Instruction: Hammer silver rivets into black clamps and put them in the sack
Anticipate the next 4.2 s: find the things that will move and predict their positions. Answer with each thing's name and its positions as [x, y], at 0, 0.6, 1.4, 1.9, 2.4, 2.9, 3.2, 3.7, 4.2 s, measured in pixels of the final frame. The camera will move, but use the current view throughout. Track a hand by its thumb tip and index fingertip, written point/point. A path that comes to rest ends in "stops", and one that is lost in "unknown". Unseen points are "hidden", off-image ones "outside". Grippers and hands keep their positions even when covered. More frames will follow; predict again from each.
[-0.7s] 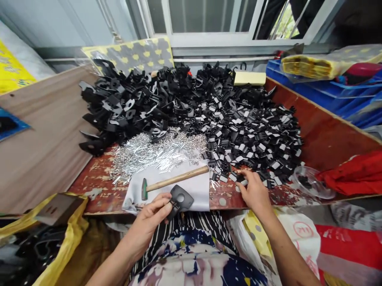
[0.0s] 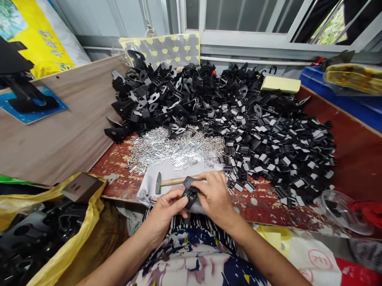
black clamp plate with hole: [190, 191] [169, 200] [176, 191] [161, 192] [161, 180] [173, 180] [175, 183] [164, 181] [160, 178]
small black clip piece: [193, 190] [196, 184] [173, 195] [157, 199] [159, 185] [173, 187] [170, 189] [156, 190] [155, 189]
left hand: [190, 199]/[191, 202] [162, 206]/[166, 206] [172, 197]/[177, 198] [156, 200]/[160, 203] [159, 183]/[162, 189] [174, 183]/[170, 197] [171, 189]/[169, 197] [158, 185]/[160, 191] [153, 178]/[160, 186]
right hand: [200, 185]/[192, 183] [202, 188]/[191, 185] [180, 195]/[168, 189] [190, 144]/[186, 146] [178, 150]/[177, 155] [179, 184]/[178, 187] [206, 160]/[205, 163] [206, 154]/[202, 151] [168, 182]/[167, 185]

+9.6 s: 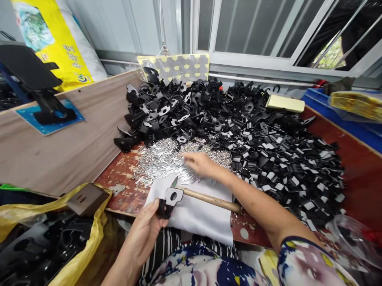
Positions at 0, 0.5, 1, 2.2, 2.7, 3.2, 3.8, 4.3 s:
black clamp plate with hole: [170, 200] [178, 207] [194, 203] [155, 201] [157, 201] [159, 200] [164, 193] [163, 194]
small black clip piece: hidden [206, 143] [194, 198] hidden hidden hidden hidden hidden
left hand: [163, 200]/[167, 201] [175, 212]/[174, 211] [197, 203]/[196, 203] [160, 193]/[159, 195] [161, 189]/[161, 191] [164, 186]/[165, 182] stops
right hand: [187, 165]/[179, 160] [208, 147]/[203, 142] [201, 195]/[191, 195] [231, 228]/[226, 220] [210, 274]/[207, 267] outside/[213, 284] outside/[208, 281] outside

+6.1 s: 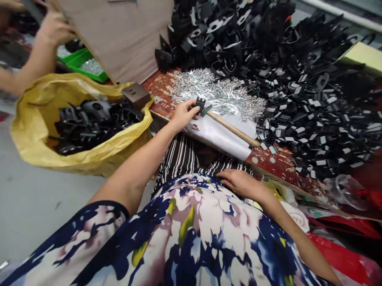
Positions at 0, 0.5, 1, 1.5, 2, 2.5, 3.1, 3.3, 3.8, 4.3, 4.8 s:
black clamp plate with hole: [200, 106] [200, 110] [202, 112] [201, 113] [202, 112] [214, 113] [219, 119] [222, 118] [223, 119] [227, 115] [230, 118]
small black clip piece: hidden hidden hidden hidden hidden [211, 115] [215, 122] [219, 119] [219, 120] [225, 122] [224, 122]
left hand: [198, 111]/[199, 110] [200, 113]/[200, 112] [203, 114]/[201, 114] [206, 114]/[200, 114] [204, 114]/[199, 113] [215, 118]/[207, 119] [219, 119]/[210, 125] [221, 117]/[213, 124] [221, 119]/[214, 124] [229, 126]/[225, 125] [233, 126]/[223, 129]
right hand: [222, 182]/[215, 179] [227, 198]/[219, 194] [233, 194]/[225, 190] [232, 175]/[223, 172] [235, 165]/[228, 162] [276, 148]/[280, 150] [242, 116]/[244, 117] [250, 109]/[249, 113] [250, 109]/[246, 111] [241, 117]/[240, 122] [251, 122]/[245, 122]

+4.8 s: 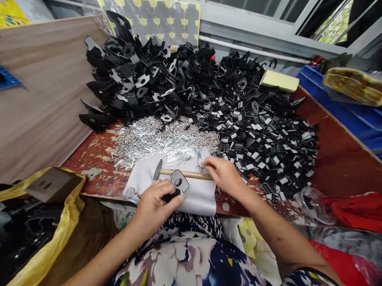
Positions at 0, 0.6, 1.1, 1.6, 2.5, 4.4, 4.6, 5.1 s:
wooden-handled hammer: [191, 174] [191, 174] [191, 174] [191, 174] [188, 175] [192, 186] stops
black clamp plate with hole: [177, 184] [170, 179] [162, 185] [164, 185] [135, 220] hidden hidden hidden
small black clip piece: [171, 195] [160, 188] [161, 189] [163, 191] hidden hidden hidden hidden
black clamp plate with hole: hidden hidden hidden hidden hidden [174, 104] [176, 102] [161, 177]
left hand: [183, 195]/[172, 205] [157, 182]/[162, 184] [159, 175]/[164, 178] [158, 177]/[164, 180] [122, 216]/[126, 205] unknown
right hand: [206, 169]/[201, 171] [212, 152]/[206, 151] [167, 178]/[160, 179] [167, 182]/[162, 185] [178, 186]/[176, 182] [180, 116]/[174, 115] [179, 116]/[178, 118] [188, 179]/[176, 173]

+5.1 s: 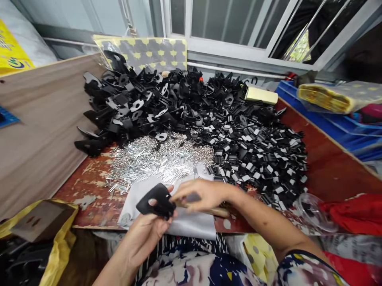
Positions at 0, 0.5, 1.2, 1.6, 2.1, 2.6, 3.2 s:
black clamp plate with hole: [156, 201] [143, 191] [172, 201] [172, 205] [167, 199] [179, 201] [169, 203]
small black clip piece: hidden [210, 140] [180, 188] [174, 206] [165, 206] [178, 208] [165, 212]
left hand: [168, 206]/[168, 194] [138, 193]/[136, 187] [168, 207]/[171, 209] [173, 209]/[177, 213] [166, 209]/[165, 212] [186, 209]/[176, 220] [168, 212]/[163, 221]
right hand: [185, 199]/[172, 194] [210, 142]/[208, 142] [185, 190]/[174, 188] [182, 203]/[168, 199] [199, 180]/[195, 179] [189, 210]/[184, 215] [195, 171]/[192, 175]

